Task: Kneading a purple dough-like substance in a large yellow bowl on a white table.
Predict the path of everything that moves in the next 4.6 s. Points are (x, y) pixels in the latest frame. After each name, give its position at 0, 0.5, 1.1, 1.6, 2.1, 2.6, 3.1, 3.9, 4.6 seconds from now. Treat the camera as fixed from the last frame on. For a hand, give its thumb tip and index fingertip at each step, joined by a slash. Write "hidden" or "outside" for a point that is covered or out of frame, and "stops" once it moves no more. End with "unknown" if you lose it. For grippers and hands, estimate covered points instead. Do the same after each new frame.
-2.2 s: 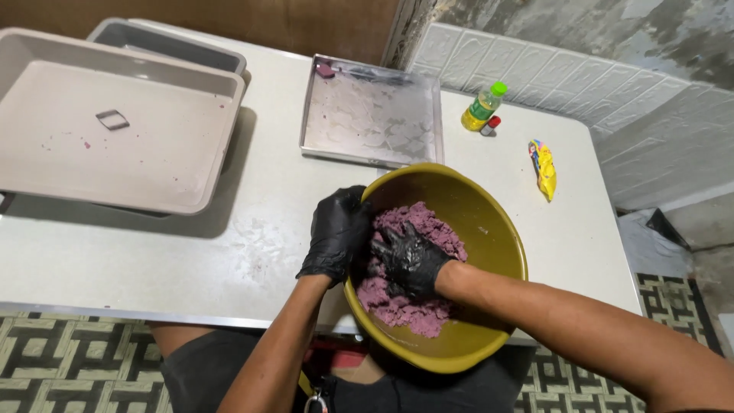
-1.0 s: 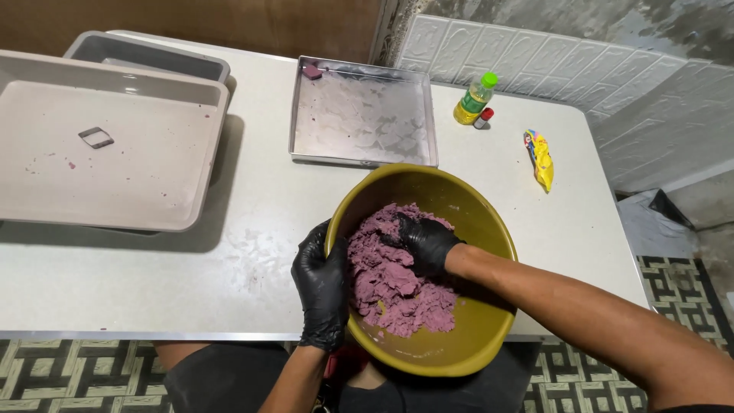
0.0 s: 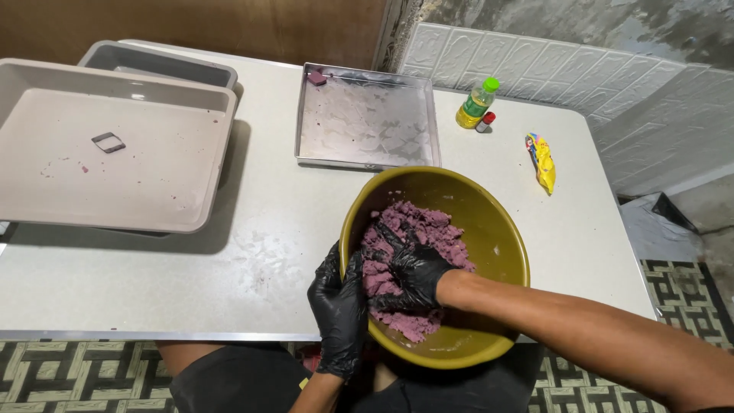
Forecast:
large yellow bowl: (434, 267) (437, 275) (441, 278) (430, 268) (426, 263) (426, 266) (411, 254) (410, 252) (433, 282)
purple dough: (413, 268) (412, 275) (418, 277) (408, 269) (397, 264) (408, 271) (386, 259) (398, 259) (406, 283)
left hand: (361, 255)/(349, 236) (349, 255)/(342, 241) (360, 259)/(356, 243) (346, 256)/(340, 242) (359, 285)/(352, 287) (353, 286)/(350, 284) (361, 302)/(356, 314) (333, 269)/(332, 267) (389, 344)/(373, 325)
right hand: (381, 282)/(378, 219) (394, 273)/(389, 267) (392, 314)/(364, 274) (394, 248)/(390, 257) (393, 266)/(383, 208) (375, 297)/(362, 264) (406, 265)/(395, 212) (370, 268)/(355, 218) (428, 293)/(411, 236)

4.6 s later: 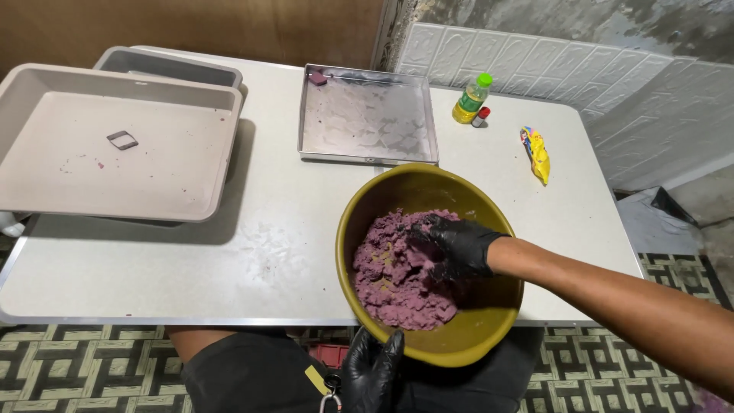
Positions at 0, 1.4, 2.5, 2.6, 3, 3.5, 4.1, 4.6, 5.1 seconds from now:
large yellow bowl: (429, 264) (407, 246) (403, 233) (402, 232) (410, 268) (405, 264) (397, 236) (386, 230) (404, 248)
purple dough: (405, 270) (393, 252) (390, 238) (389, 235) (393, 263) (391, 260) (377, 236) (372, 235) (380, 250)
left hand: (388, 323)/(373, 307) (342, 272)/(323, 260) (333, 253)/(321, 263) (333, 246)/(321, 266) (341, 231)/(335, 238) (328, 243)/(322, 245) (320, 249)/(312, 268) (309, 225)/(302, 224) (351, 290)/(342, 296)
right hand: (426, 278)/(409, 224) (398, 287)/(363, 235) (355, 253)/(339, 227) (362, 241)/(338, 241) (356, 317)/(332, 289) (342, 284)/(344, 266) (369, 283)/(336, 237) (339, 250)/(333, 224) (392, 299)/(370, 250)

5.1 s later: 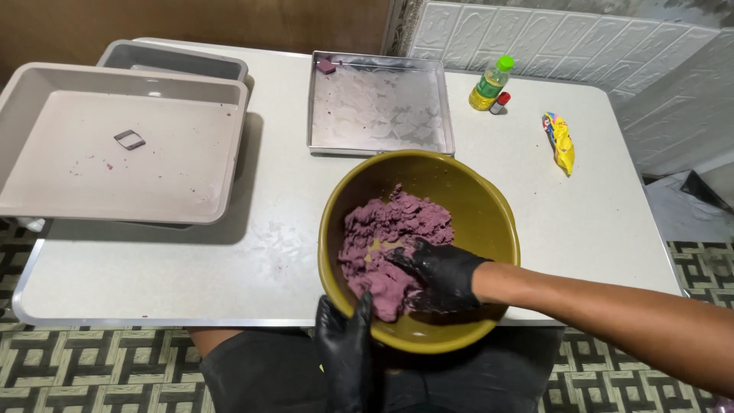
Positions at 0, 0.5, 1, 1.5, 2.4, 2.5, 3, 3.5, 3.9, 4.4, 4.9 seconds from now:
large yellow bowl: (419, 250) (423, 257) (428, 261) (415, 260) (414, 264) (413, 261) (406, 264) (401, 259) (397, 235) (398, 260) (387, 248)
purple dough: (393, 250) (400, 257) (408, 264) (395, 259) (401, 259) (400, 257) (379, 261) (384, 258) (380, 239) (377, 261) (371, 249)
left hand: (365, 294)/(356, 300) (340, 246)/(339, 257) (341, 253)/(338, 264) (342, 284)/(334, 298) (330, 262)/(322, 275) (332, 259)/(322, 265) (329, 271)/(316, 275) (321, 268)/(320, 272) (322, 265)/(322, 285) (358, 337)/(363, 348) (306, 272)/(307, 280)
right hand: (407, 301)/(384, 249) (379, 286)/(351, 258) (376, 263)/(370, 240) (428, 333)/(389, 316) (357, 285)/(349, 256) (358, 297)/(350, 265) (386, 283)/(362, 263) (394, 287)/(361, 280) (354, 261)/(354, 239) (411, 321)/(380, 308) (354, 298)/(320, 275)

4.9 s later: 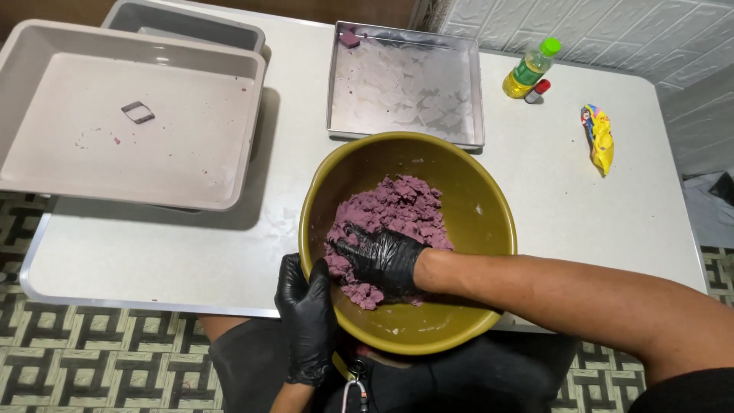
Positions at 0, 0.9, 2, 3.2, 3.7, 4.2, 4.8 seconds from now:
large yellow bowl: (408, 242) (425, 239) (441, 244) (432, 249) (419, 239) (425, 255) (420, 259)
purple dough: (387, 237) (398, 240) (415, 246) (416, 253) (401, 249) (411, 255) (400, 254)
left hand: (321, 261)/(321, 270) (366, 286)/(360, 280) (353, 247)/(350, 253) (344, 253)/(346, 256) (340, 258)/(332, 279) (339, 238)/(326, 238) (330, 260)/(322, 260)
right hand: (366, 287)/(332, 261) (403, 246)/(378, 221) (390, 262)/(381, 204) (369, 265)/(370, 259) (429, 283)/(380, 230) (383, 320)/(358, 294) (348, 257)/(346, 228)

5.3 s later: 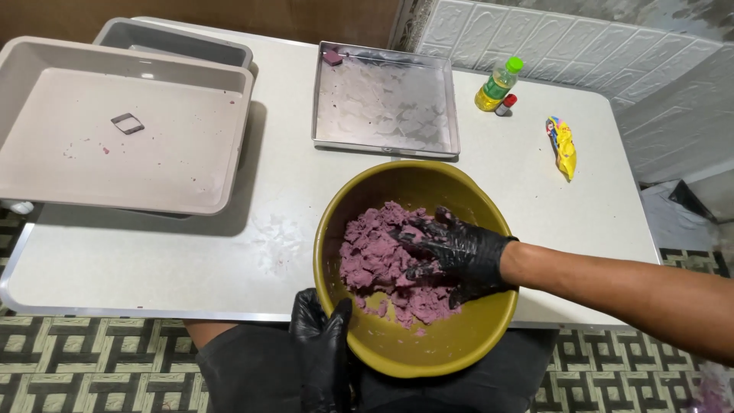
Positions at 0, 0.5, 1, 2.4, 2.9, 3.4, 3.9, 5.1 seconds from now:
large yellow bowl: (415, 268) (413, 240) (423, 256) (425, 243) (419, 222) (420, 219) (431, 266) (415, 259)
purple dough: (393, 260) (387, 246) (395, 256) (391, 246) (397, 230) (398, 231) (405, 268) (390, 263)
left hand: (351, 298)/(337, 304) (338, 260)/(333, 259) (374, 312)/(367, 315) (358, 260)/(350, 275) (346, 221)/(340, 222) (345, 228)/(339, 225) (356, 289)/(345, 293) (337, 240)/(333, 207)
right hand: (443, 301)/(393, 273) (409, 264)/(389, 226) (400, 302)/(391, 239) (402, 298)/(379, 260) (364, 248)/(339, 232) (361, 243)/(360, 214) (417, 263)/(385, 221) (372, 293)/(344, 243)

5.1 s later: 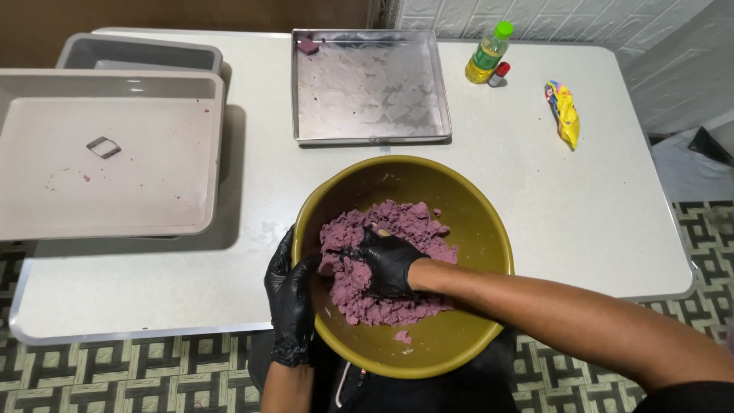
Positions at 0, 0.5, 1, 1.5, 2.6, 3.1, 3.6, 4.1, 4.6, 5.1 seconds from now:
large yellow bowl: (403, 266) (398, 291) (439, 311) (448, 266) (458, 265) (445, 271) (447, 259) (446, 260) (437, 256) (430, 255)
purple dough: (385, 263) (382, 302) (413, 298) (411, 256) (434, 260) (422, 272) (423, 278) (417, 279) (412, 271) (403, 265)
left hand: (318, 256)/(312, 221) (317, 317)/(299, 284) (366, 342)/(336, 301) (364, 297)/(341, 264) (375, 303)/(353, 265) (364, 297)/(337, 260) (368, 276)/(345, 240) (371, 277)/(347, 242) (366, 276)/(338, 239) (365, 278)/(332, 242)
right hand: (370, 294)/(336, 247) (404, 324)/(401, 256) (453, 308)/(454, 257) (411, 288)/(420, 238) (401, 241)/(416, 254) (415, 227)/(417, 225) (387, 260)/(398, 265) (403, 249)/(389, 250) (413, 319)/(385, 266) (396, 266)/(387, 231)

